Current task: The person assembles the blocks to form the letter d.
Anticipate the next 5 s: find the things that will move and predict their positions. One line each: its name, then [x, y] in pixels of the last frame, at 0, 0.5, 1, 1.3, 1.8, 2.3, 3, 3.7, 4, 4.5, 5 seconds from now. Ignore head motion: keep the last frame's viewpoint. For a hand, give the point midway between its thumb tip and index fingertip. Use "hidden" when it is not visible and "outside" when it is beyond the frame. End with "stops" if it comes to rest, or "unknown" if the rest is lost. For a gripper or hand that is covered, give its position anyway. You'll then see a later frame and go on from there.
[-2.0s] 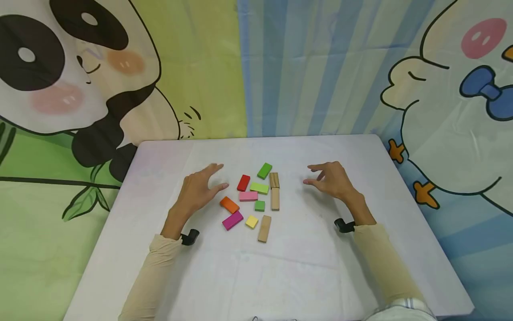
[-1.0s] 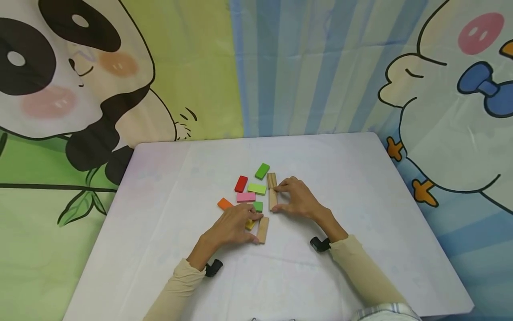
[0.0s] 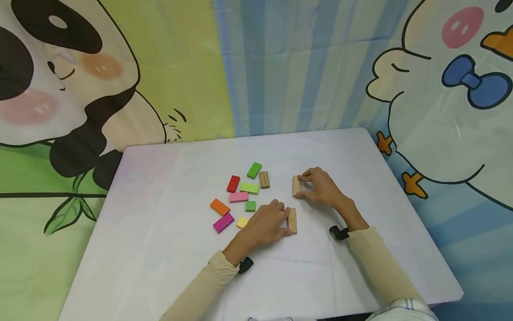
plain wooden block: [292, 220] [303, 214] [303, 210] stops
left hand: [289, 223] [299, 217] [300, 214] [299, 213] [300, 211] [298, 216] [297, 217] [263, 181] stops
right hand: [295, 186] [298, 180] [299, 181] [299, 183] [298, 185] [301, 181] [297, 190] [297, 199] stops

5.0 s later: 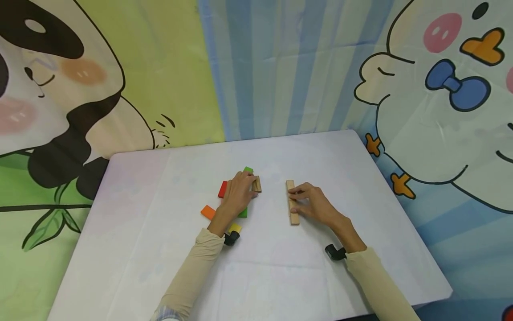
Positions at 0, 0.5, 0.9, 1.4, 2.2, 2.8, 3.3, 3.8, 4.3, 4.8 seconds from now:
striped wooden block: [257, 184] [257, 184] [257, 184] [256, 184] [266, 177] [271, 174] [275, 171] [281, 170] [285, 170] [286, 171]
left hand: [255, 186] [254, 185] [255, 184] [253, 183] [262, 177] [268, 172] [272, 170] [278, 169] [282, 169] [283, 169]

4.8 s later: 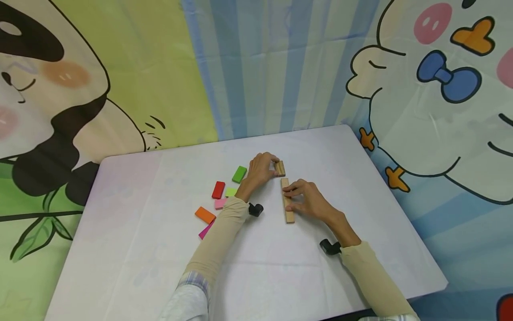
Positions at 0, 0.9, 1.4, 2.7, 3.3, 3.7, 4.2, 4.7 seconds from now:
left hand: [277, 166] [279, 168] [279, 169] [272, 164] [240, 172] [236, 174] [240, 172] [241, 169]

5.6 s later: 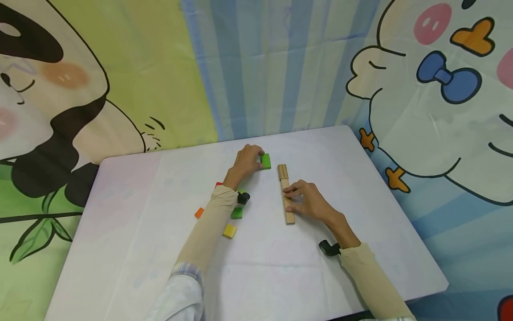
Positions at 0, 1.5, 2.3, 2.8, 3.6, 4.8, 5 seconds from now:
green rectangular block: [266, 160] [280, 157] stops
left hand: [261, 160] [277, 155] [277, 155] [276, 155] [245, 166] [217, 189] [216, 186]

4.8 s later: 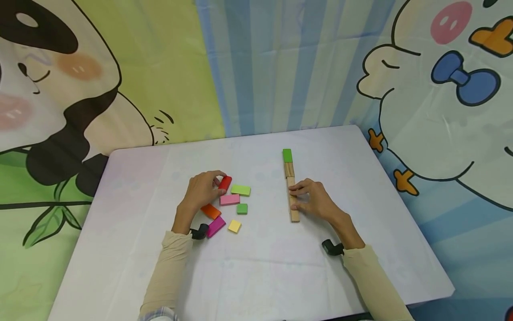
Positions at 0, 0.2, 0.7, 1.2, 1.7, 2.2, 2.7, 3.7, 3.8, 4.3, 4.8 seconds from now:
red block: [225, 184] [226, 181] [227, 176] [239, 173] [254, 172] [265, 174] [271, 175] [277, 175] stops
left hand: [223, 185] [222, 181] [221, 179] [232, 174] [247, 172] [258, 172] [264, 173] [269, 173] [269, 173] [250, 180] [233, 188]

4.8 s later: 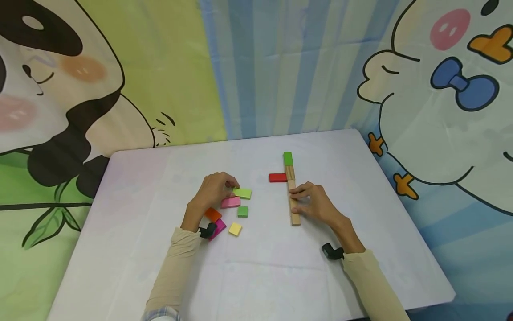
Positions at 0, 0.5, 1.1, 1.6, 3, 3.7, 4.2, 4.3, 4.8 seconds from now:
lime green block: [242, 193] [244, 186] [248, 184] [252, 184] [259, 182] stops
left hand: [234, 191] [237, 189] [243, 188] [246, 188] [254, 185] [254, 185] [254, 184] [253, 183] [230, 200]

